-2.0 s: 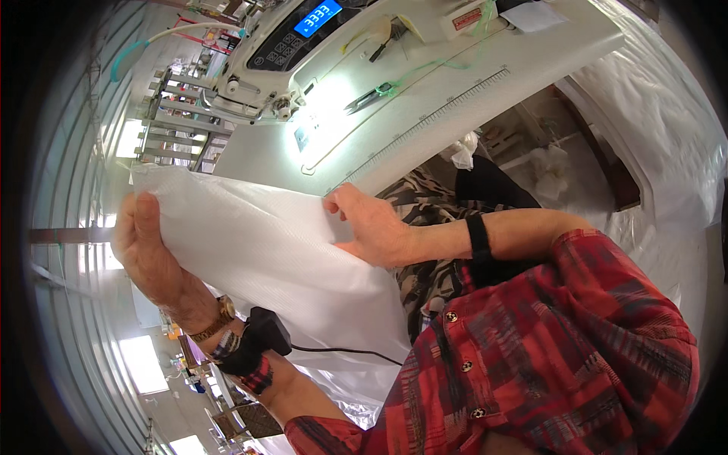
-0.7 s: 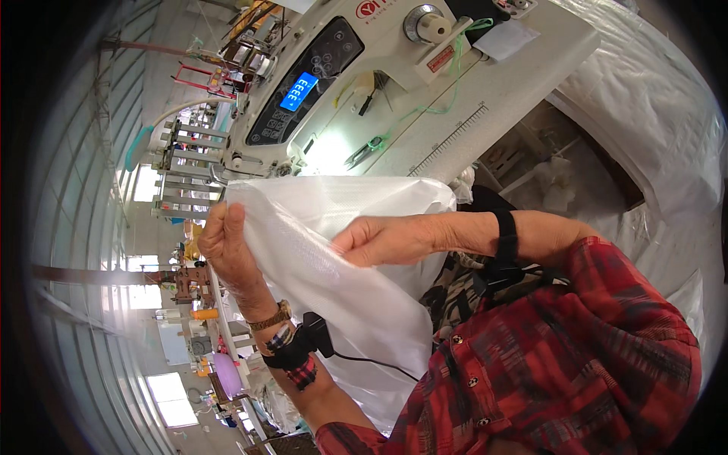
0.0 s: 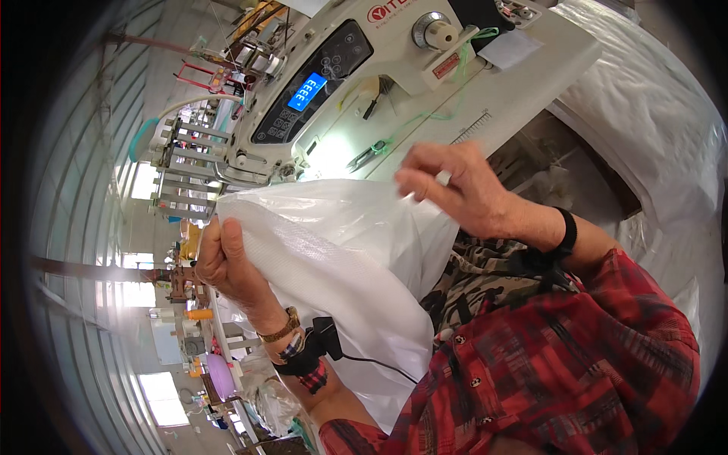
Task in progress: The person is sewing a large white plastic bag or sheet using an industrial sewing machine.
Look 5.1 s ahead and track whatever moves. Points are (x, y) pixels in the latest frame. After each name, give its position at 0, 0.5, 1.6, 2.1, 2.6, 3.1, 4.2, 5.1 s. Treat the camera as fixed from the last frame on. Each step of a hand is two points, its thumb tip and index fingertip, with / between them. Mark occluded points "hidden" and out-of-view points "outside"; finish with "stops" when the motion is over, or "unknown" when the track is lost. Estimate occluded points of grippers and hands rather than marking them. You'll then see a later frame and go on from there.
large white plastic bag: (353, 290) (355, 287) (337, 315) (319, 336) (314, 342) (307, 330) (376, 279) (316, 332)
left hand: (222, 218)/(241, 234) (266, 211)/(267, 230) (313, 213)/(312, 212) (330, 199)/(342, 209) (319, 197)/(324, 204) (317, 186)/(321, 194) (289, 188)/(293, 182) (318, 185)/(328, 191)
right hand: (400, 180)/(409, 181) (360, 215)/(373, 199) (336, 230)/(360, 223) (370, 218)/(339, 195) (375, 223)/(342, 199) (338, 196)/(353, 196) (310, 8)/(311, 7) (337, 197)/(337, 187)

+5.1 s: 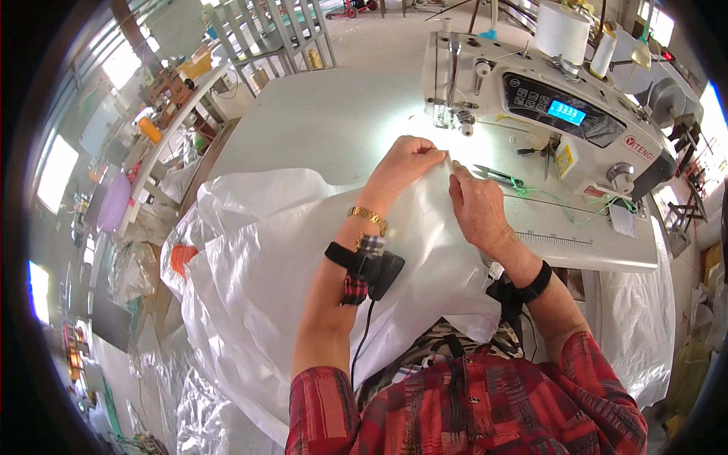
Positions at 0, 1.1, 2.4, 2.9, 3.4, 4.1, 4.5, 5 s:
large white plastic bag: (290, 273) (298, 276) (300, 235) (298, 261) (303, 252) (308, 237) (318, 240) (315, 237)
left hand: (447, 154)/(439, 164) (424, 156)/(415, 155) (422, 194)/(436, 174) (450, 191)/(440, 178) (437, 190)/(431, 178) (432, 176)/(424, 169) (437, 184)/(431, 177) (438, 182)/(431, 174)
right hand: (452, 180)/(454, 172) (443, 179)/(439, 172) (446, 182)/(447, 182) (448, 179)/(443, 174) (441, 177)/(440, 172) (440, 168)/(446, 171) (446, 167)/(449, 171) (445, 170)/(453, 172)

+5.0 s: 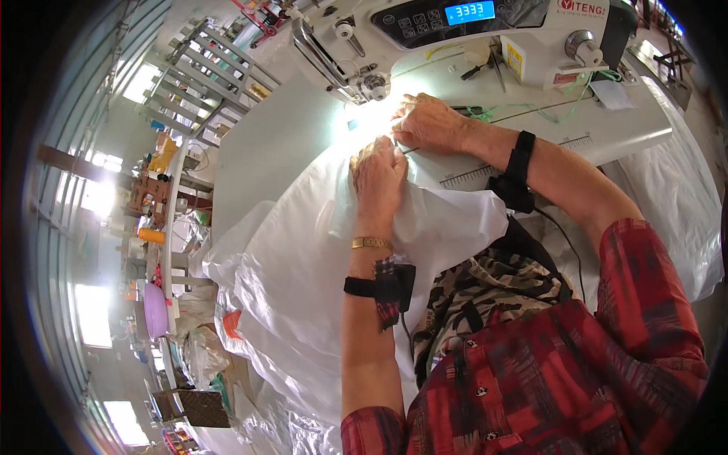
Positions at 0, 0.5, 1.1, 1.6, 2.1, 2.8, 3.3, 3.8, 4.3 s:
large white plastic bag: (313, 262) (312, 265) (308, 264) (306, 257) (307, 259) (308, 261) (305, 263) (306, 257) (304, 246)
left hand: (399, 152)/(389, 148) (396, 150)/(388, 146) (394, 150)/(383, 142) (392, 146)/(379, 136) (393, 145)/(380, 134) (391, 145)/(377, 135) (388, 155)/(381, 147) (388, 155)/(379, 155) (383, 159)/(374, 148)
right hand: (401, 136)/(411, 133) (398, 136)/(409, 133) (399, 134)/(409, 132) (402, 137)/(412, 133) (385, 116)/(396, 110) (383, 98)/(387, 101) (384, 100)/(390, 104) (388, 109)/(392, 109) (387, 130)/(391, 118)

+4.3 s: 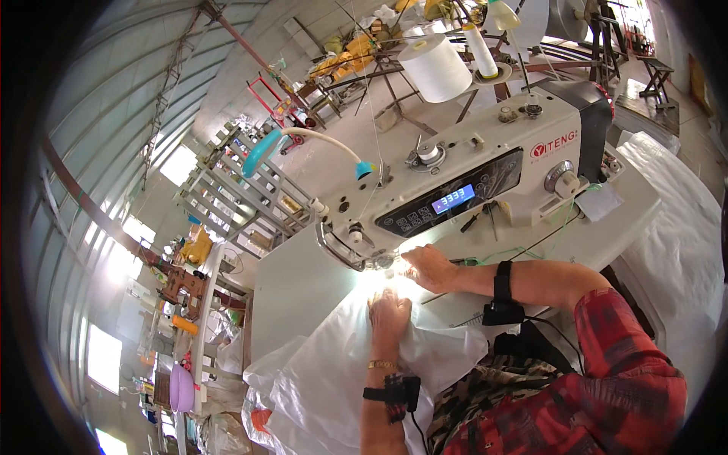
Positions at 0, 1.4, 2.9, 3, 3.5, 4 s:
large white plastic bag: (336, 370) (338, 375) (343, 367) stops
left hand: (400, 300)/(393, 290) (403, 298)/(391, 287) (395, 286)/(386, 277) (392, 282)/(382, 273) stops
right hand: (402, 276)/(405, 264) (412, 290)/(411, 277) (488, 376)/(485, 366) (536, 374)/(529, 358) (582, 366)/(578, 366) (584, 402)/(582, 401)

